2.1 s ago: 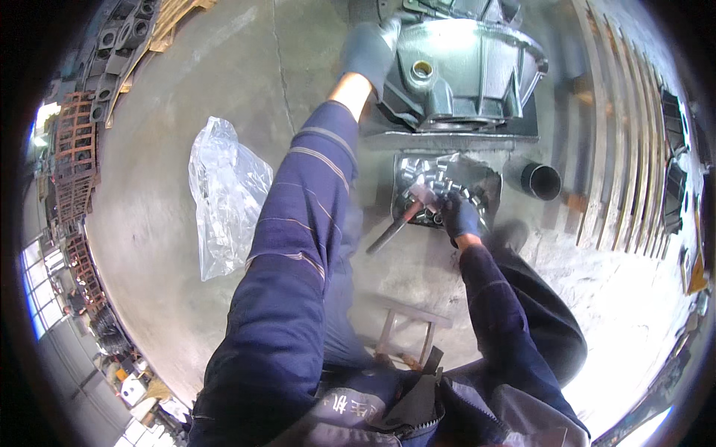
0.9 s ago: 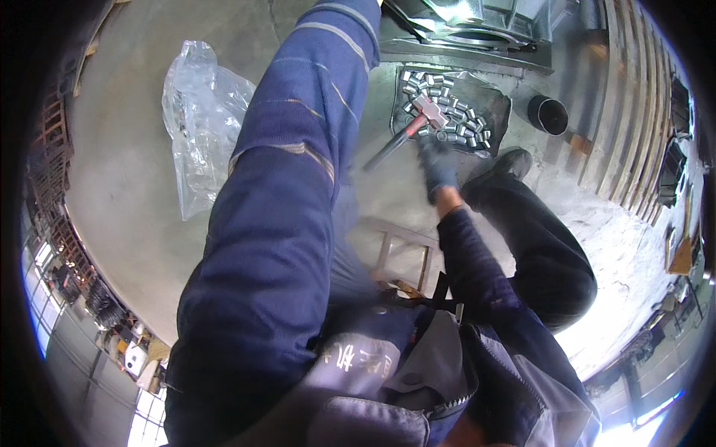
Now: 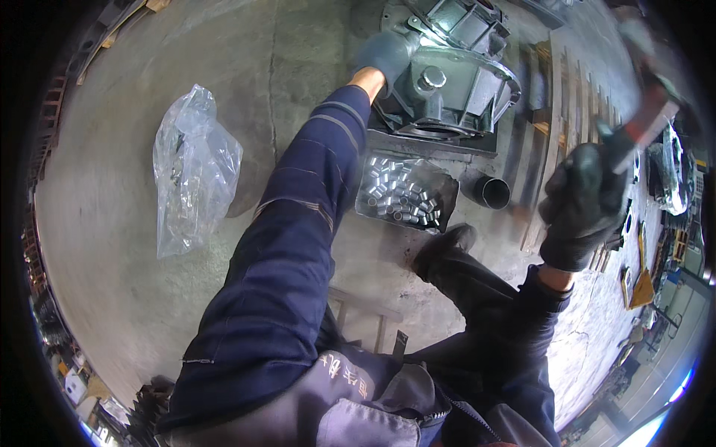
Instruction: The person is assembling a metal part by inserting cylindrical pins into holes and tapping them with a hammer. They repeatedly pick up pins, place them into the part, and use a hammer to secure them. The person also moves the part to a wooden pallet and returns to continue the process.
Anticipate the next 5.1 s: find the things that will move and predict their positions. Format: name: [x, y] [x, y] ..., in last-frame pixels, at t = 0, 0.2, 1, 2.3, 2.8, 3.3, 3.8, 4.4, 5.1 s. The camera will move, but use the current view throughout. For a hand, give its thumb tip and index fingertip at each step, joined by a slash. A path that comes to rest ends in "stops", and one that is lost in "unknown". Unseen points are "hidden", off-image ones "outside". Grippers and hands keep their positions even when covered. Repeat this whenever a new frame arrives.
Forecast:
red-handled hammer: [640, 125] [464, 104] hidden [469, 108] [473, 107] [467, 106] [527, 108] [469, 111] [508, 72]
left hand: [420, 32]/[400, 45] [420, 33]/[399, 45] [418, 34]/[401, 44] [411, 40]/[400, 48] [424, 36]/[407, 49] [410, 40]/[404, 46] [414, 33]/[400, 40] [416, 48]/[406, 51] [413, 36]/[402, 45]
right hand: [580, 156]/[576, 135] [475, 158]/[483, 144] [575, 98]/[579, 81] [477, 144]/[488, 139] [474, 145]/[487, 145] [475, 127]/[486, 113] [549, 112]/[566, 102] [480, 146]/[493, 140] [520, 124]/[530, 114]

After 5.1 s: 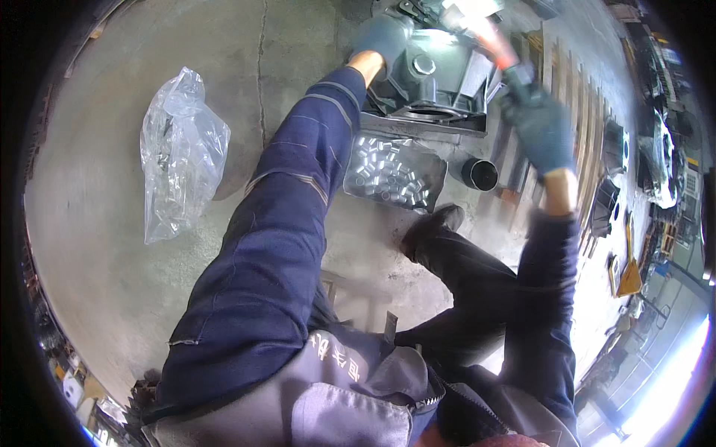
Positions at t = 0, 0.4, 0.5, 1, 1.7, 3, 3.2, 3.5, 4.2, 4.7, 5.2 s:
red-handled hammer: [500, 54] [456, 94] [464, 79] [446, 95] [643, 114] [383, 197] stops
cast metal bell housing: [439, 73] [439, 73] [439, 73] [439, 73] [439, 73] [439, 73] [439, 73] [439, 73] [439, 73] [433, 76] [459, 75]
steel driver punch: [423, 65] [423, 65] [423, 65] [423, 65] [423, 65] [416, 64] [429, 57] [424, 61] [436, 162] hidden hidden
left hand: [406, 18]/[395, 27] [412, 22]/[394, 27] [413, 22]/[395, 29] [415, 21]/[394, 29] [410, 18]/[393, 28] [377, 28]/[369, 34] [382, 27]/[373, 35] [399, 26]/[384, 33] [368, 23]/[358, 36] [359, 29]/[354, 36] [406, 8]/[380, 24]
right hand: [511, 104]/[521, 95] [465, 127]/[471, 118] [479, 130]/[491, 118] [462, 139]/[466, 137] [552, 108]/[551, 92] [415, 72]/[427, 56] [434, 73]/[449, 56] [419, 69]/[431, 49] [421, 158]/[425, 157] [399, 121]/[402, 108] [457, 111]/[435, 100]

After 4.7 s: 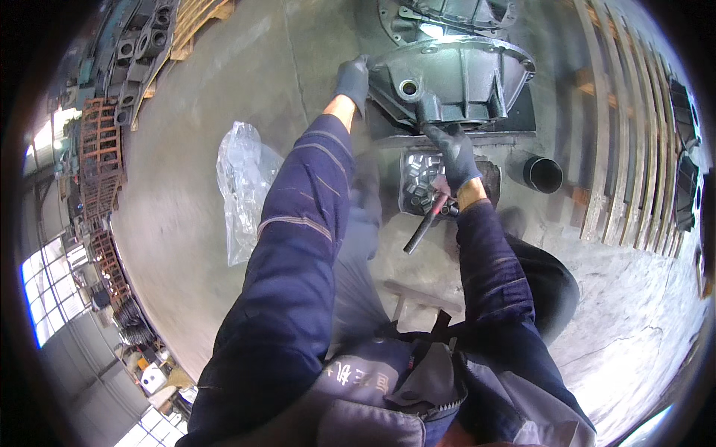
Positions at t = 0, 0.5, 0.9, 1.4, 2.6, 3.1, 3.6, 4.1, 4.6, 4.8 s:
cast metal bell housing: [447, 83] [458, 76] [455, 74] [447, 83] [440, 97] [447, 81] [448, 74] [431, 67] stops
brass-lined cylindrical bushing: hidden hidden hidden hidden hidden hidden [532, 154] [534, 147] [496, 120] [517, 123]
left hand: [367, 53]/[370, 59] [386, 23]/[379, 45] [440, 21]/[416, 35] [417, 26]/[399, 41] [408, 15]/[390, 32] [411, 26]/[392, 43] [472, 44]/[456, 35] [514, 140]/[526, 133] [472, 112]/[485, 97] [496, 120]/[503, 104]
right hand: [429, 138]/[431, 122] [486, 113]/[463, 105] [504, 111]/[474, 102] [503, 120]/[465, 112] [478, 193]/[480, 186] [467, 192]/[474, 190] [527, 168]/[537, 154] [526, 170]/[543, 143] [491, 141]/[502, 101] [505, 143]/[526, 109]

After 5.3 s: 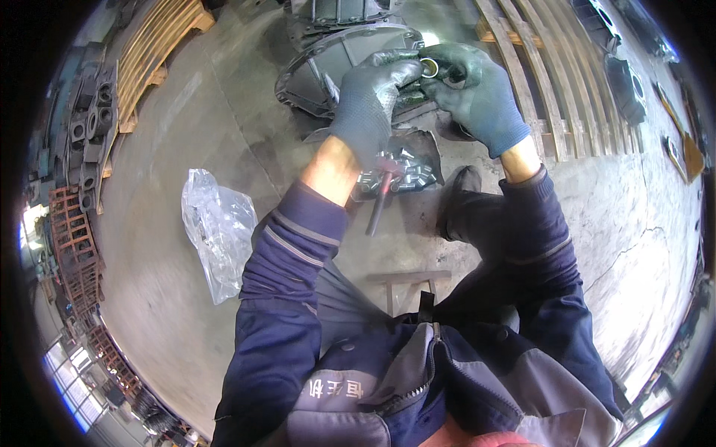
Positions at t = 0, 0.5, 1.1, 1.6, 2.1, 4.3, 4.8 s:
cast metal bell housing: [345, 69] [345, 69] [345, 69] [345, 69] [345, 69] hidden [366, 69]
brass-lined cylindrical bushing: [428, 68] [440, 68] [446, 67] [454, 68] [457, 77] [481, 116] [442, 43]
left hand: [415, 67]/[418, 59] [426, 60]/[434, 58] [434, 67]/[433, 55] [438, 64]/[439, 47] [440, 68]/[442, 58] unknown
right hand: [433, 84]/[428, 50] [445, 82]/[444, 54] [453, 78]/[447, 51] [459, 77]/[452, 50] [460, 84]/[456, 61] [478, 114]/[481, 111] [438, 52]/[443, 40]

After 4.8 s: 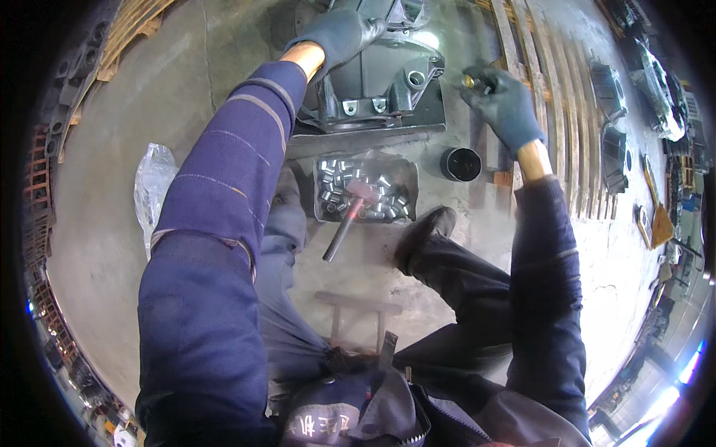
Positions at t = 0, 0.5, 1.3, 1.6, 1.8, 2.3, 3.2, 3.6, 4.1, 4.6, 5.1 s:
red-handled hammer: [350, 215] [350, 215] [350, 215] [350, 215] [350, 215] [350, 215] [350, 215] [350, 215] [350, 215] [356, 213] [464, 158]
brass-lined cylindrical bushing: [470, 82] [427, 73] [423, 72] stops
right hand: [462, 91]/[470, 78] [422, 81]/[435, 68] [421, 79]/[431, 65] [422, 76]/[426, 62] [422, 77]/[425, 61] [432, 89]/[436, 71] [427, 73]/[433, 72] [428, 72]/[434, 71] [391, 195]/[397, 193] [338, 228]/[334, 230] [442, 195]/[440, 191]

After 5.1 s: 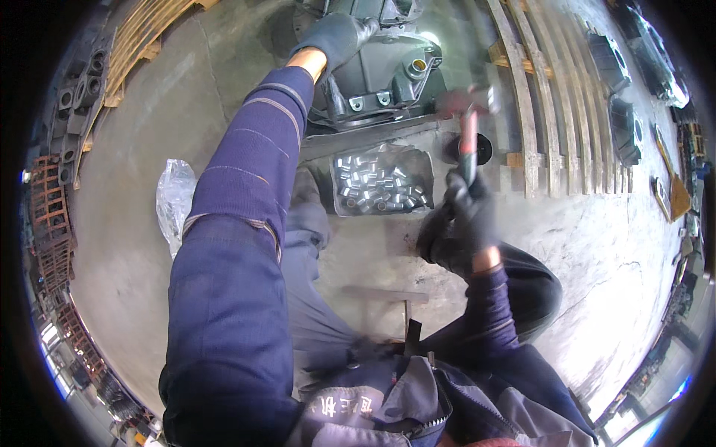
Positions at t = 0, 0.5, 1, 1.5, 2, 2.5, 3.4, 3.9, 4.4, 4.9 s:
red-handled hammer: [469, 140] [449, 76] [468, 66] [409, 177] [383, 212] [383, 212] [383, 212] [383, 212] [388, 205] [649, 74]
steel driver punch: hidden hidden hidden hidden hidden hidden [431, 55] [419, 63] stops
right hand: [453, 177]/[451, 174] [461, 124]/[472, 113] [468, 114]/[481, 106] [400, 208]/[402, 209] [397, 187]/[403, 177] [392, 174]/[391, 168] [435, 60]/[441, 44] [421, 147]/[436, 131] [383, 215]/[382, 225] [566, 76]/[561, 63]

